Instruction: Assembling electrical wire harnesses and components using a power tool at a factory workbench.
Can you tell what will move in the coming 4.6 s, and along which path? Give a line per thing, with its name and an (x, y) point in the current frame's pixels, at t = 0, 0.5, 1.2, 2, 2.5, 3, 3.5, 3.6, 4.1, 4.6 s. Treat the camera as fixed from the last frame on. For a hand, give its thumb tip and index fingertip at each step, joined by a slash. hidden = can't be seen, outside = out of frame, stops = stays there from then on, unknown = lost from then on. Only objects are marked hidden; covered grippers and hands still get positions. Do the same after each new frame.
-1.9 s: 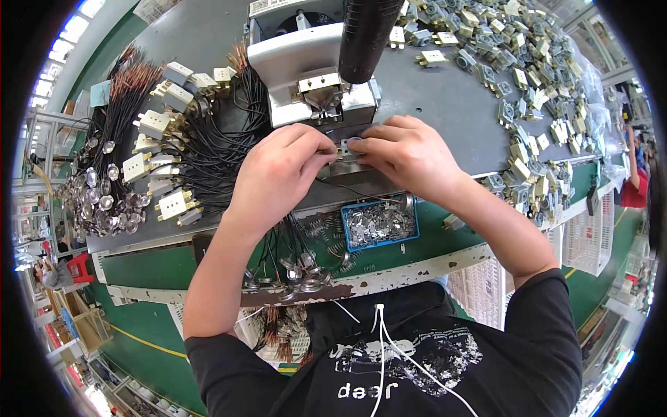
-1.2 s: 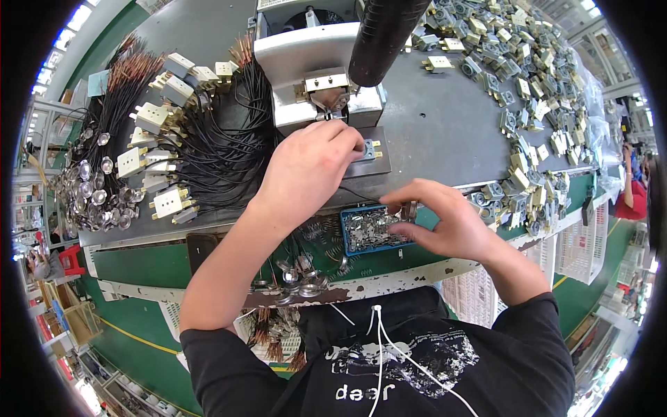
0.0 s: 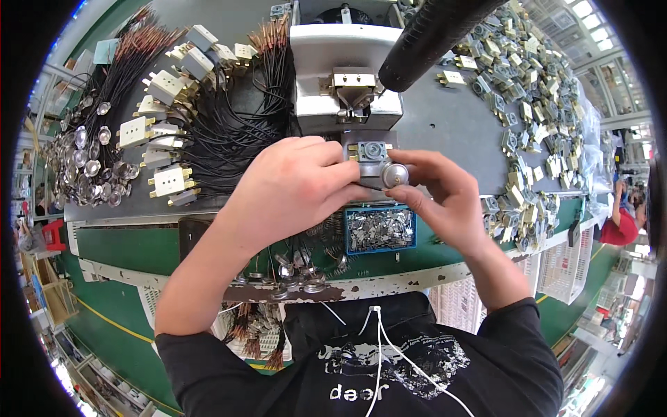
black electric screwdriver: (429, 36) (429, 36) (420, 43) (476, 18) (432, 10) (512, 66) (493, 75) (489, 75) (485, 82) (541, 123)
round metal cap with black wire: (395, 175) (379, 186) (371, 151) (372, 150) (372, 153) (373, 152) (371, 152) (370, 152) (372, 152) (375, 150)
left hand: (347, 189)/(344, 177) (354, 199)/(348, 183) (358, 161)/(359, 144) (362, 163)/(359, 144) (363, 164)/(358, 145) (361, 165)/(365, 144) (360, 164)/(362, 143) (360, 164)/(362, 144) (359, 163)/(362, 144) (367, 192)/(379, 176)
right hand: (392, 193)/(388, 154) (387, 200)/(368, 175) (438, 16)/outside outside outside (455, 33)/(444, 14) (428, 61)/(428, 47) (421, 62)/(424, 52) (398, 84)/(407, 74) (555, 79)/(513, 26)

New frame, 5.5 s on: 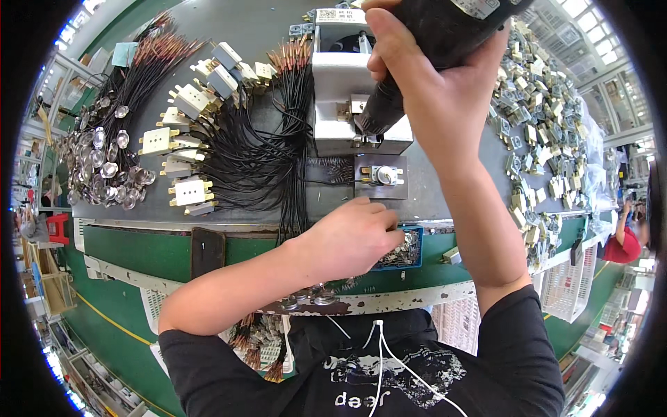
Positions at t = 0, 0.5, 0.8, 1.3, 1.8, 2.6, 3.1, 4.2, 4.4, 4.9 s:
black electric screwdriver: (432, 36) (505, 99) (446, 92) (409, 88) (407, 90) (482, 68) (467, 65) stops
gray and cream switch housing: (384, 175) (384, 175) hidden hidden hidden (388, 177) (382, 189) (380, 206) (376, 204) (374, 205)
bunch of loose switch housings: hidden hidden hidden hidden hidden (554, 98) (508, 70) (445, 79) (459, 135) (465, 148)
left hand: (375, 243)/(386, 238) (364, 189)/(364, 181) (354, 189)/(358, 183) (354, 189)/(361, 183) (360, 182)/(344, 170) (371, 195)/(384, 173) (363, 206)/(378, 186) (365, 223)/(380, 201) (360, 221)/(374, 199) (359, 219)/(376, 198)
right hand: (345, 34)/outside (381, 102)/(412, 35) (375, 100)/(423, 32) (352, 106)/(410, 15) (341, 115)/(355, 92) (435, 56)/(481, 27) (489, 41)/(507, 18) (427, 50)/(421, 42) (436, 88)/(432, 77) (506, 86)/(516, 77)

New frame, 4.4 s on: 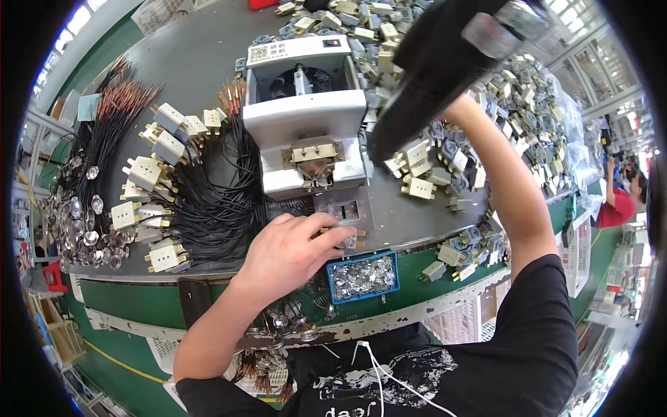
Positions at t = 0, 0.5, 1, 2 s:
gray and cream switch housing: (348, 239) (346, 239) (210, 163) (157, 231)
bunch of loose switch housings: (432, 146) (442, 153) (452, 160) (449, 165)
left hand: (335, 256)/(346, 234) (334, 254)/(348, 232) (233, 191)/(219, 155) (290, 231)/(289, 221)
right hand: (403, 97)/(398, 86) (478, 82)/(488, 71) (467, 110)/(465, 85) (394, 231)/(390, 197)

